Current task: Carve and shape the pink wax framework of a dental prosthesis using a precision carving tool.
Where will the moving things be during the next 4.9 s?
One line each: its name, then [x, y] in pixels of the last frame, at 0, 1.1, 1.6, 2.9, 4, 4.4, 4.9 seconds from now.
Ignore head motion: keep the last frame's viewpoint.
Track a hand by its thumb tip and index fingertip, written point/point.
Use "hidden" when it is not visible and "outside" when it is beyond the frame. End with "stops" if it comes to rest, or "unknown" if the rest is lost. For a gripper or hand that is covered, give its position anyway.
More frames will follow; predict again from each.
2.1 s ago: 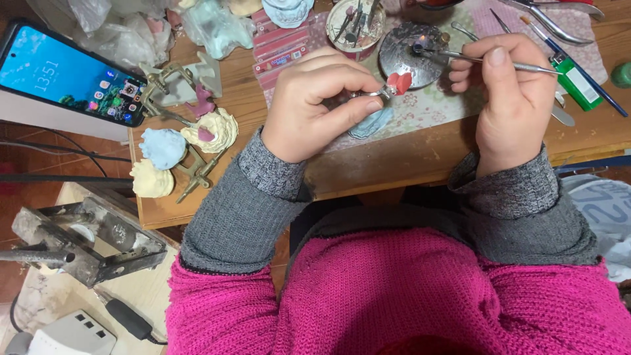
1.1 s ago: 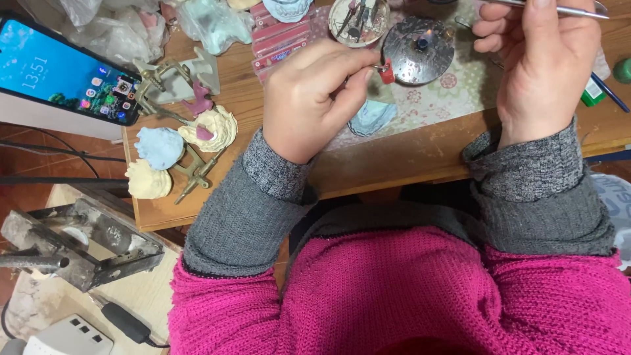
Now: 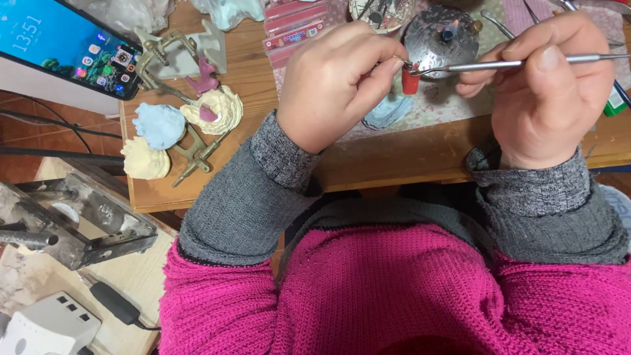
metal wax carving tool: [518, 63] [526, 69] [527, 68] [517, 74] stops
right hand: [546, 60]/[520, 75] [552, 65]/[532, 79] [555, 62]/[532, 73] [551, 70]/[525, 81] [543, 82]/[522, 85] [559, 70]/[524, 82] [551, 76]/[524, 80]

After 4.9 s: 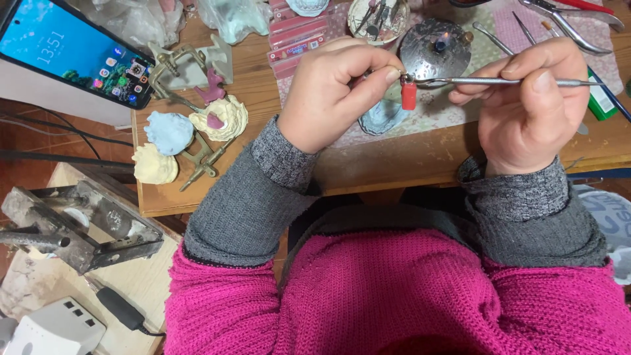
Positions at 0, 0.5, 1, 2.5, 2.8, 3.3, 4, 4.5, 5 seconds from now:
metal wax carving tool: [508, 81] [510, 85] [574, 25] [503, 83] [508, 81] [553, 36] [489, 125] [477, 131] [496, 72]
right hand: [542, 81]/[517, 85] [543, 81]/[513, 91] [590, 29]/[566, 23] [535, 82]/[506, 89] [539, 80]/[508, 83] [570, 44]/[555, 36] [507, 151]/[484, 122] [487, 157]/[468, 123] [515, 67]/[484, 65]

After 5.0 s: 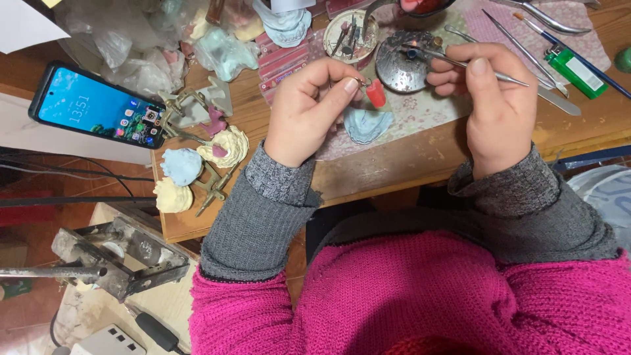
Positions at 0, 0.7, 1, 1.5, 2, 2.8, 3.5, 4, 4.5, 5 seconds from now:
metal wax carving tool: [463, 65] [467, 71] [469, 73] [467, 75] [431, 124] [430, 126] [437, 120] [437, 128] [445, 120] [440, 130]
dental prosthesis with pink wax and metal frame: [367, 85] [374, 94] [377, 97] [375, 95] [371, 100] [371, 100] [375, 104] stops
left hand: [351, 83]/[360, 82] [364, 99]/[366, 105] [367, 108]/[368, 102] [368, 107]/[357, 104] [365, 108]/[348, 111] [363, 108]/[347, 110] [366, 113]/[351, 112] [366, 112]/[353, 112] stops
right hand: [478, 58]/[453, 59] [472, 68]/[459, 67] [472, 67]/[460, 68] [474, 72]/[453, 69] [436, 144]/[422, 119] [429, 138]/[420, 121] [441, 131]/[428, 110] [437, 145]/[428, 121] [446, 130]/[434, 113] [440, 144]/[430, 125]

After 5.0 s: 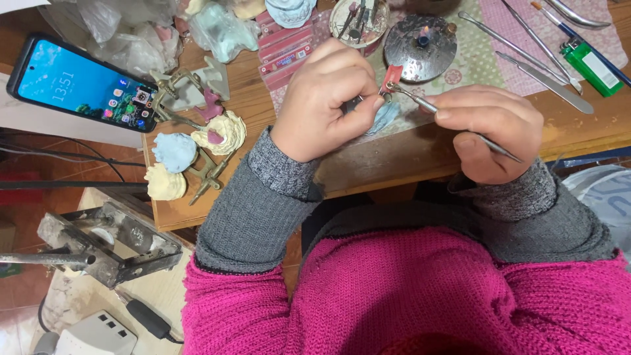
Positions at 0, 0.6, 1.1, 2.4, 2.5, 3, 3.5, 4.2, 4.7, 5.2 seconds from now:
metal wax carving tool: [456, 121] [467, 106] [494, 91] [486, 67] [487, 68] [474, 102] [470, 104] [474, 107] [469, 118] [478, 106]
left hand: [378, 101]/[366, 98] [380, 102]/[369, 102] [377, 99]/[373, 95] [377, 94]/[380, 88] [378, 95]/[381, 87] [381, 98]/[380, 93] stops
right hand: [456, 137]/[445, 115] [471, 122]/[457, 96] [493, 84]/[475, 69] [488, 65]/[475, 60] [489, 66]/[476, 60] [484, 116]/[459, 92] [473, 116]/[457, 94] [478, 115]/[459, 97] [470, 131]/[452, 113] [485, 116]/[463, 92]

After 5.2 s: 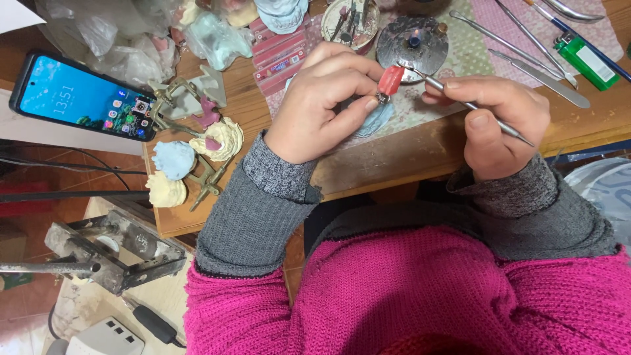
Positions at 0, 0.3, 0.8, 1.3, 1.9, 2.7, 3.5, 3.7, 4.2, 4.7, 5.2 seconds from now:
metal wax carving tool: [465, 103] [457, 109] [445, 121] [461, 103] [444, 115] [437, 125] [440, 128] [436, 130] [488, 74] [476, 69] [475, 78]
dental prosthesis with pink wax and metal frame: [384, 93] [384, 93] [381, 90] [381, 91] [382, 89] [379, 84] [380, 82] [380, 82] [372, 75] [358, 78] [349, 72]
left hand: [375, 103]/[374, 94] [374, 102]/[372, 95] [371, 98]/[369, 94] [370, 99]/[370, 94] [372, 97]/[377, 88] [369, 93]/[369, 91] [369, 93]/[374, 87] [368, 92]/[375, 88] [360, 81]/[372, 83] [346, 68]/[356, 78] [340, 60]/[355, 73]
right hand: [471, 112]/[451, 89] [458, 121]/[442, 101] [444, 136]/[432, 118] [462, 118]/[451, 94] [439, 131]/[433, 109] [428, 131]/[422, 120] [433, 134]/[426, 126] [431, 135]/[422, 128] [483, 72]/[480, 52] [466, 63]/[458, 52] [474, 74]/[465, 68]

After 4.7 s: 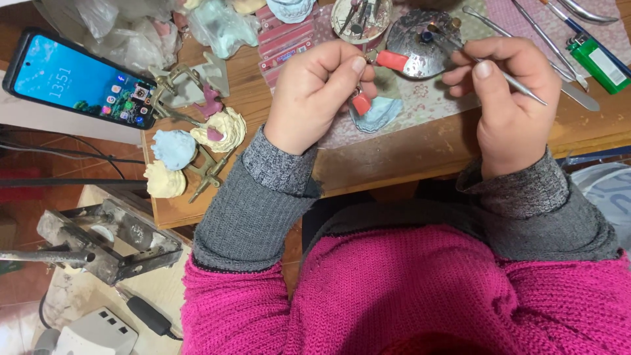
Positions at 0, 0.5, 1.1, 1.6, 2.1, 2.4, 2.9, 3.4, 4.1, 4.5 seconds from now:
metal wax carving tool: [490, 68] [490, 77] [488, 94] [476, 72] [477, 89] [482, 88] [459, 89] [493, 53] [484, 53] [490, 52]
dental prosthesis with pink wax and metal frame: [370, 72] [360, 66] [364, 63] [388, 89] [395, 99] [398, 102] [389, 107] [378, 89] [377, 93] [377, 96]
left hand: [358, 61]/[367, 73] [352, 53]/[366, 67] [359, 55]/[364, 65] [377, 82]/[379, 65] [368, 108]/[389, 92] [374, 114]/[390, 100] [387, 111]/[389, 102] [379, 106]/[380, 88] [380, 99]/[374, 95] [376, 98]/[376, 99]
right hand: [481, 62]/[472, 50] [489, 73]/[480, 66] [484, 112]/[466, 82] [415, 108]/[470, 72] [416, 137]/[471, 108] [421, 133]/[474, 110] [407, 138]/[451, 113] [493, 45]/[472, 39] [499, 52]/[474, 44] [504, 50]/[478, 44]

